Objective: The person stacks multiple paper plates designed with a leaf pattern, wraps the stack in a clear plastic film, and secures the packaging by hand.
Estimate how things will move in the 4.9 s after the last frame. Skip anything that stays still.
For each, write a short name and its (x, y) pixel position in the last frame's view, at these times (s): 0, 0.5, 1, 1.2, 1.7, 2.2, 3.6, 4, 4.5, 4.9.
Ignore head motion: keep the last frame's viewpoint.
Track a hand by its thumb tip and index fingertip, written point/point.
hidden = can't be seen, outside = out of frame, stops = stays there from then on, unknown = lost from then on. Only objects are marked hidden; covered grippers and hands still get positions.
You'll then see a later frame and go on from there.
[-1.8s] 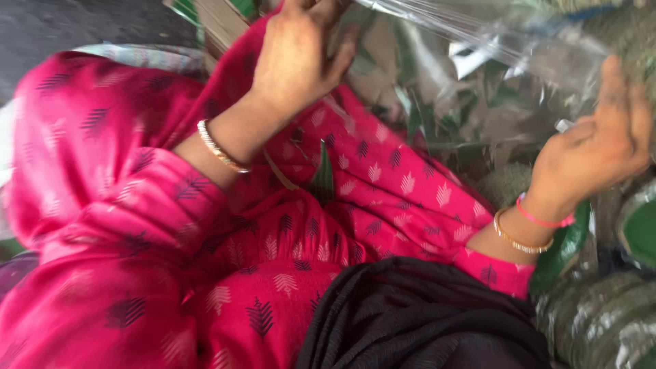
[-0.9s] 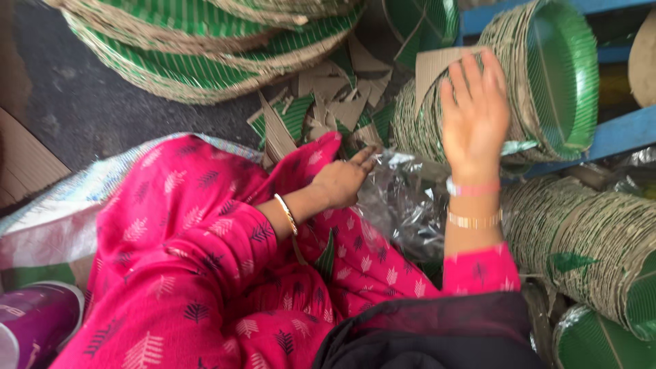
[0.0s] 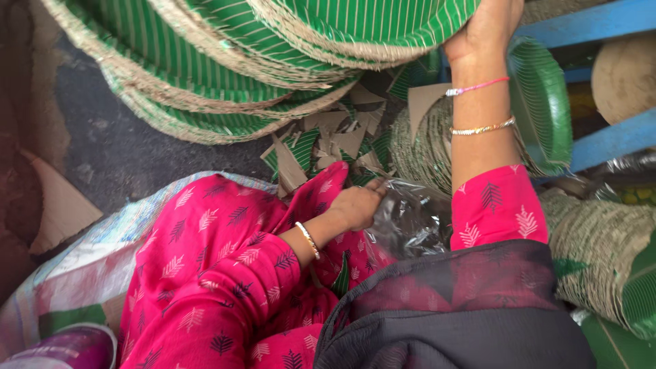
stack of green leaf-pattern paper plates: (424, 159) (473, 201) (383, 312) (367, 298) (416, 303) (334, 290) (369, 298) (315, 288) (361, 308) (325, 302)
clear plastic bag: (410, 217) (375, 196) (384, 182) (368, 184) (333, 191) hidden hidden (375, 195) (401, 209) (394, 210)
left hand: (365, 216)/(384, 189) (365, 201)/(381, 178) (356, 201)/(372, 174) (355, 196)/(361, 188) (328, 179)/(322, 175) (384, 195)/(400, 158) (353, 210)/(350, 202) (358, 205)/(372, 186) (383, 228)/(399, 210) (382, 225)/(401, 214)

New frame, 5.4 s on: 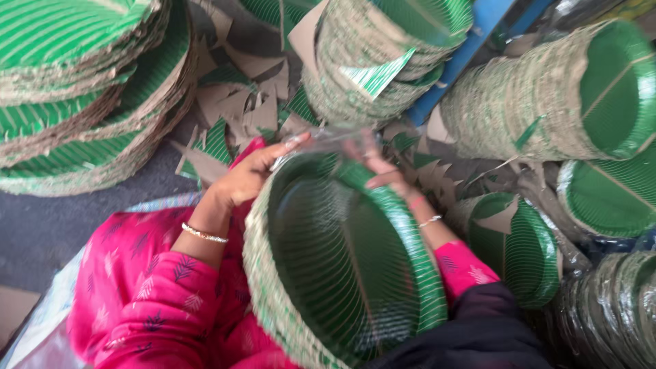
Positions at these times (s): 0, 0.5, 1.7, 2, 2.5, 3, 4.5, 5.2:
stack of green leaf-pattern paper plates: (346, 261) (395, 255) (352, 232) (354, 230) (337, 213) (297, 180) (280, 167) (278, 166)
clear plastic bag: (333, 141) (392, 147) (354, 151) (357, 165) (331, 171) (296, 165) (277, 161) (278, 166)
left hand: (290, 186)/(305, 138) (312, 185)/(349, 144) (279, 197)/(298, 190) (271, 206)/(282, 183) (246, 205)/(251, 184) (247, 199)/(232, 184) (247, 195)/(228, 178) (245, 193)/(224, 177)
right hand: (372, 186)/(361, 126) (440, 191)/(442, 136) (433, 223)/(450, 179) (449, 205)/(437, 199) (443, 231)/(442, 231) (323, 154)/(326, 155) outside (66, 29)/(38, 19)

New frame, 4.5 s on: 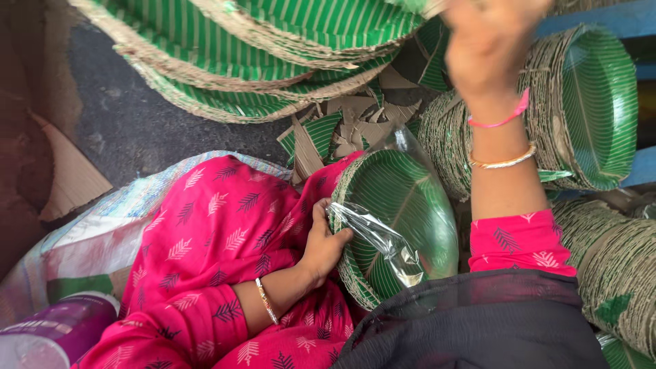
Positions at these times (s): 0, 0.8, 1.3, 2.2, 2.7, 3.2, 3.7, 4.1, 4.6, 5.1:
stack of green leaf-pattern paper plates: (395, 228) (393, 225) (399, 211) (453, 270) outside outside (433, 362) (431, 297) (464, 291) (431, 285)
clear plastic bag: (395, 220) (393, 225) (401, 225) (458, 282) outside outside (442, 366) (433, 295) (473, 290) (433, 283)
left hand: (350, 232)/(336, 201) (348, 228)/(334, 197) (354, 218)/(344, 185) (381, 234)/(380, 240) outside outside (410, 358)/(446, 315) (417, 287)/(438, 268) (437, 287)/(426, 247) (415, 295)/(404, 252)
right hand: (464, 24)/(429, 6) (381, 57)/(364, 32) unknown

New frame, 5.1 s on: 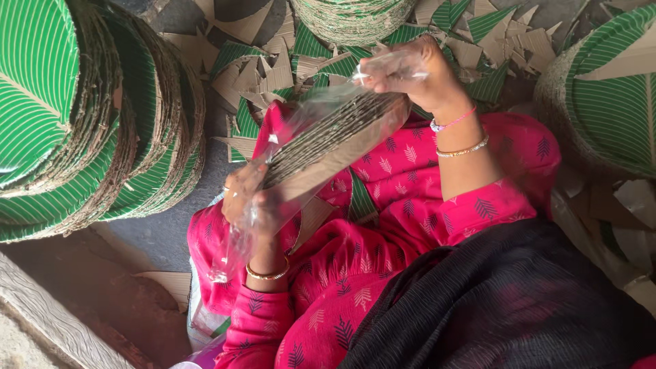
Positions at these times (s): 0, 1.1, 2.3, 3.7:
stack of green leaf-pattern paper plates: (333, 146) (345, 140) (331, 22) (411, 100)
clear plastic bag: (333, 141) (345, 128) (345, 21) (411, 92)
left hand: (262, 188)/(263, 162) (206, 160)/(229, 172) (291, 111)/(300, 105) (369, 8)/(353, 27)
right hand: (379, 85)/(374, 70) (477, 4)/(469, 9) (476, 147)/(479, 148) (552, 78)/(565, 33)

